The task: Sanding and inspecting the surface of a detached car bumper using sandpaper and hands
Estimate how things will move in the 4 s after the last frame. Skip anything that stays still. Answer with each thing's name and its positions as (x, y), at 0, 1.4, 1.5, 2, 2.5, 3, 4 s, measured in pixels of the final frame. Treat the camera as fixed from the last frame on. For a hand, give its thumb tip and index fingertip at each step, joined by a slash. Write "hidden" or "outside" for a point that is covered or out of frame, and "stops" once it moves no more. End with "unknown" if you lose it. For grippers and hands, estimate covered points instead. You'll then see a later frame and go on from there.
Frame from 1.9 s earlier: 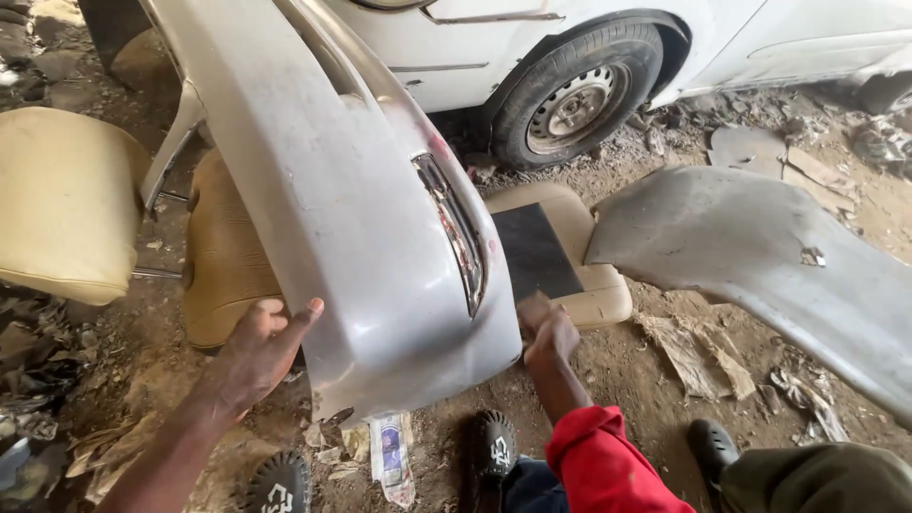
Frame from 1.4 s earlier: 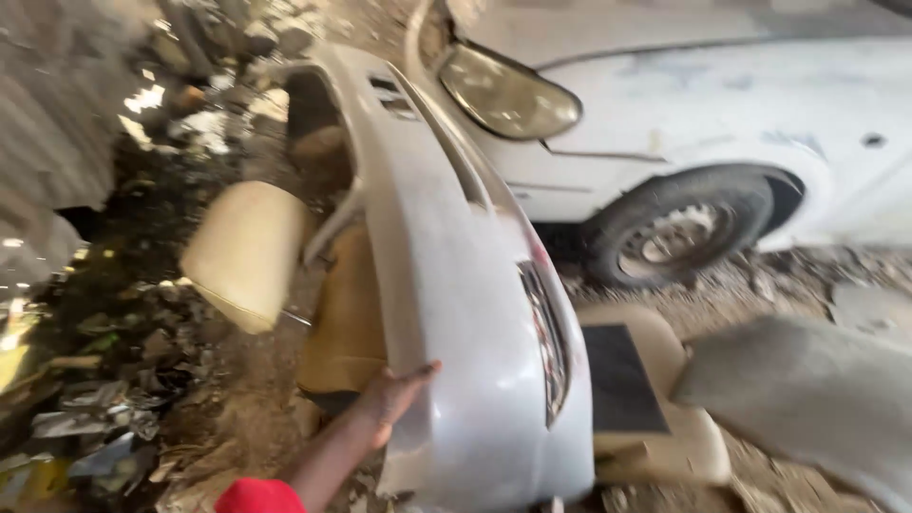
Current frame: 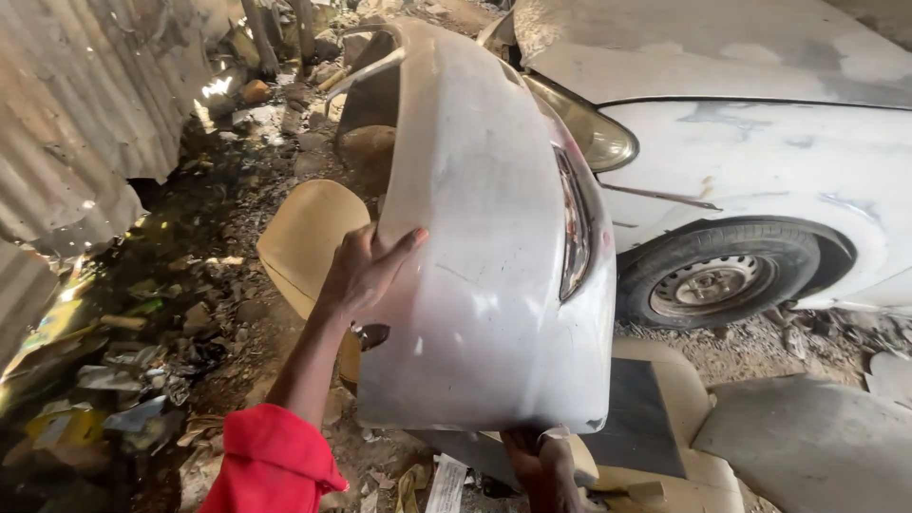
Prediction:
silver-grey car bumper: (487, 192) (464, 201) (476, 204) (464, 203) (451, 206) (449, 208) (481, 214)
small brown sandpaper piece: (524, 442) (496, 458) (501, 452) (540, 371) (480, 370) (492, 358) (524, 327)
left hand: (420, 232)/(396, 249) (418, 257)/(346, 234) (423, 264)/(352, 239) (408, 276)/(344, 251) (384, 302)/(336, 296) (386, 309)/(340, 303) (439, 296)/(388, 295)
right hand: (567, 435)/(532, 440) (511, 458)/(504, 443) (516, 455)/(512, 453) (551, 371)/(549, 360) (474, 386)/(478, 359) (483, 364)/(485, 342) (516, 341)/(518, 323)

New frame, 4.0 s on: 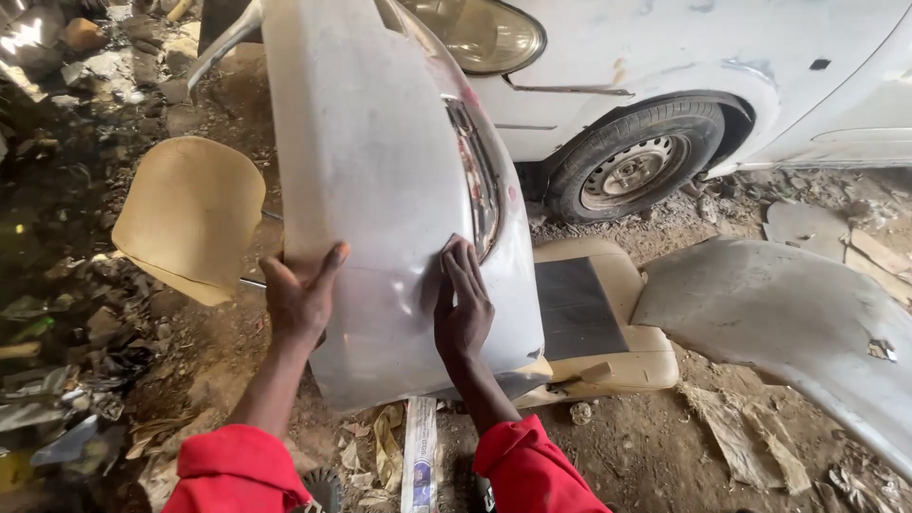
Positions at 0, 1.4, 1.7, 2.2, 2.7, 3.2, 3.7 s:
small brown sandpaper piece: (452, 256) (434, 275) (429, 280) (436, 235) (435, 239) (445, 243) (444, 236)
left hand: (352, 245)/(298, 256) (343, 270)/(279, 290) (351, 270)/(328, 319) (388, 304)/(366, 318) (394, 306)/(343, 303) (395, 304)/(345, 301) (388, 306)/(376, 305)
right hand: (447, 273)/(445, 254) (409, 299)/(426, 261) (421, 296)/(431, 263) (427, 254)/(430, 221) (426, 266)/(425, 233) (439, 269)/(436, 236) (439, 262)/(439, 224)

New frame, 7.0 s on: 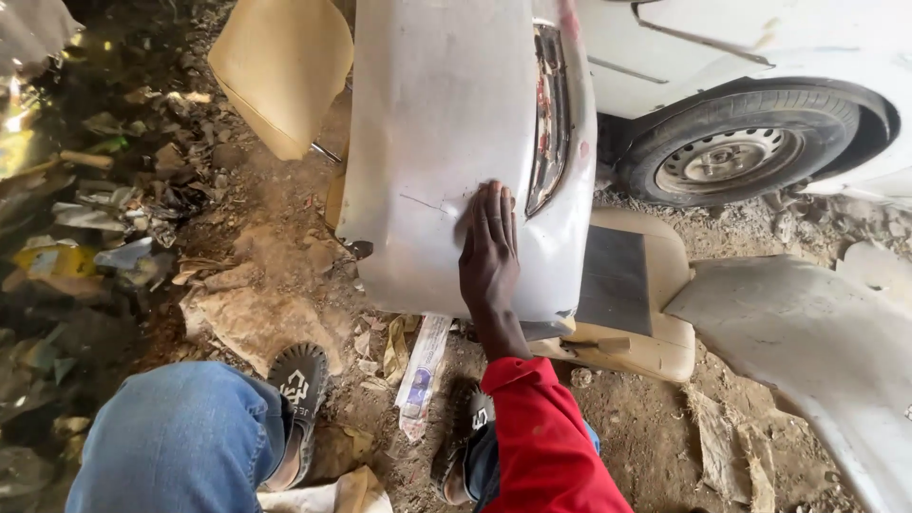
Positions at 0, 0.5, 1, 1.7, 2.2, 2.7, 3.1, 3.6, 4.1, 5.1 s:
silver-grey car bumper: (459, 107) (459, 107) (459, 107) (459, 45) (462, 43) (499, 39) (493, 36) (484, 54) (485, 51) (493, 46)
small brown sandpaper piece: (477, 211) (484, 212) (485, 208) (477, 203) (478, 205) (502, 187) (500, 188) (492, 210) (481, 201) (491, 188)
right hand: (477, 224)/(482, 195) (483, 224)/(488, 194) (480, 221)/(486, 190) (480, 228)/(484, 186) (482, 229)/(484, 187) (511, 206)/(522, 165) (498, 201)/(513, 167) (498, 231)/(503, 188) (474, 219)/(489, 182) (485, 208)/(491, 170)

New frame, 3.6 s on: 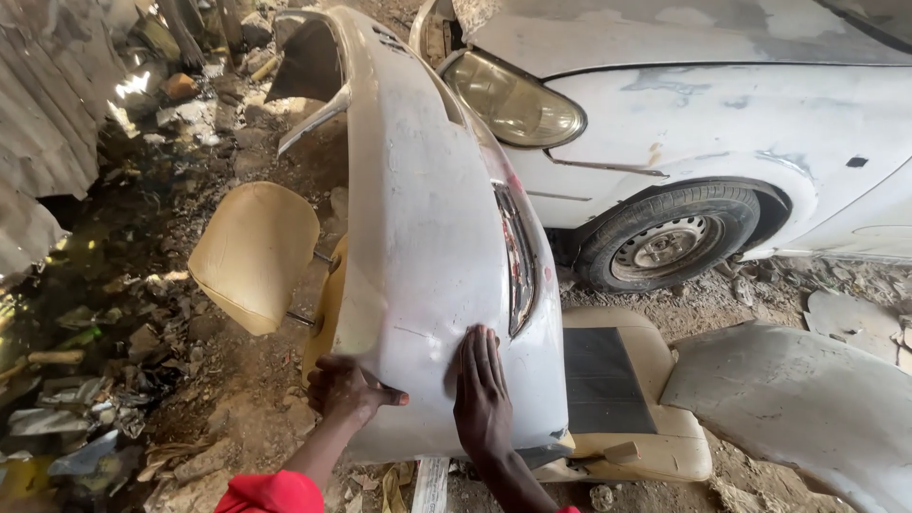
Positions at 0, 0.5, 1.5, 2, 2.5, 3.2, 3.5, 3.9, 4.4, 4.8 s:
small brown sandpaper piece: (467, 352) (455, 347) (462, 333) (460, 334) (449, 322) (428, 293) (413, 328) (405, 338) (394, 339) (381, 298)
left hand: (412, 399)/(369, 378) (396, 394)/(353, 360) (414, 403)/(347, 377) (415, 404)/(352, 384) (406, 399)/(371, 397) (414, 401)/(333, 362) (408, 404)/(322, 367) (392, 390)/(334, 365) (386, 379)/(330, 359) (363, 359)/(345, 369)
right hand: (477, 371)/(474, 330) (452, 364)/(459, 328) (460, 352)/(459, 318) (446, 349)/(450, 318) (434, 339)/(438, 309) (419, 313)/(424, 276) (416, 354)/(404, 317) (410, 364)/(398, 324) (360, 374)/(385, 323) (377, 327)/(374, 287)

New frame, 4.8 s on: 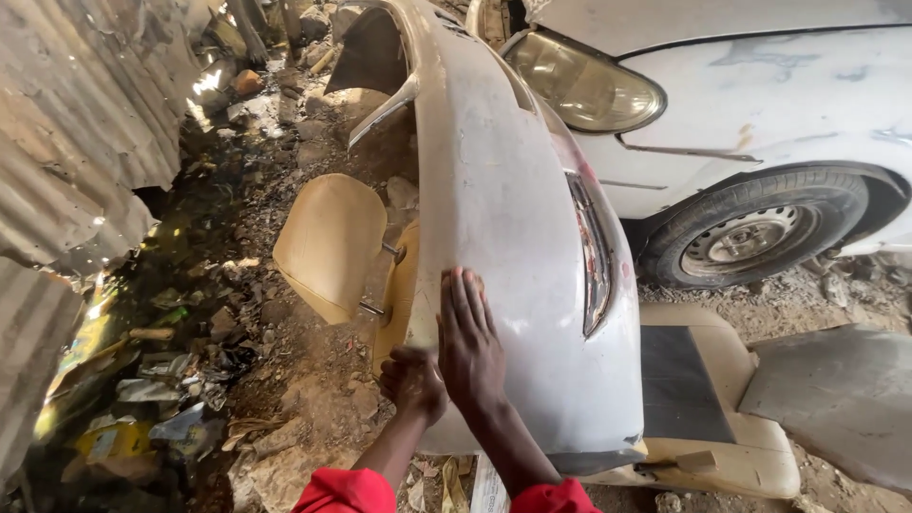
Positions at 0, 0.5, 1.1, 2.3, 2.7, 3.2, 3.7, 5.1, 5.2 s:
small brown sandpaper piece: (456, 292) (453, 290) (444, 322) (464, 264) (463, 335) (473, 331) (488, 319) (507, 265) (503, 298)
left hand: (430, 352)/(411, 360) (468, 389)/(418, 360) (439, 355)/(416, 355) (473, 374)/(415, 355) (426, 349)/(421, 360) (448, 370)/(392, 352) (447, 369)/(395, 355) (483, 395)/(443, 367) (479, 397)/(431, 366)
right hand: (451, 322)/(451, 282) (452, 321)/(438, 282) (437, 345)/(425, 314) (450, 289)/(444, 256) (469, 362)/(453, 321) (467, 356)/(462, 317) (464, 343)/(473, 304) (489, 287)/(498, 252) (490, 318)/(495, 282)

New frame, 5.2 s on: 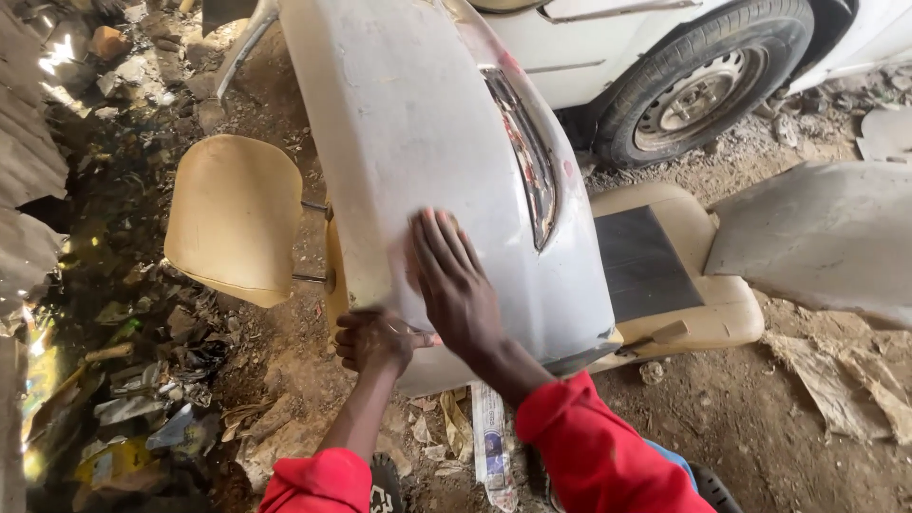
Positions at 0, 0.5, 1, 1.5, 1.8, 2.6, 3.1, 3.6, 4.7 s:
small brown sandpaper piece: (426, 239) (425, 247) (431, 217) (434, 209) (436, 241) (442, 198) (443, 191) (443, 200) (455, 222)
left hand: (439, 341)/(385, 322) (439, 336)/(395, 330) (439, 332)/(394, 326) (442, 337)/(396, 323) (436, 338)/(396, 334) (446, 339)/(354, 312) (442, 334)/(408, 336) (448, 340)/(347, 313) (446, 340)/(350, 318)
right hand: (419, 265)/(412, 225) (424, 269)/(415, 230) (419, 247)/(414, 207) (423, 238)/(418, 198) (431, 267)/(418, 230) (443, 225)/(440, 181) (437, 215)/(438, 175) (439, 225)/(438, 183) (454, 245)/(449, 203)

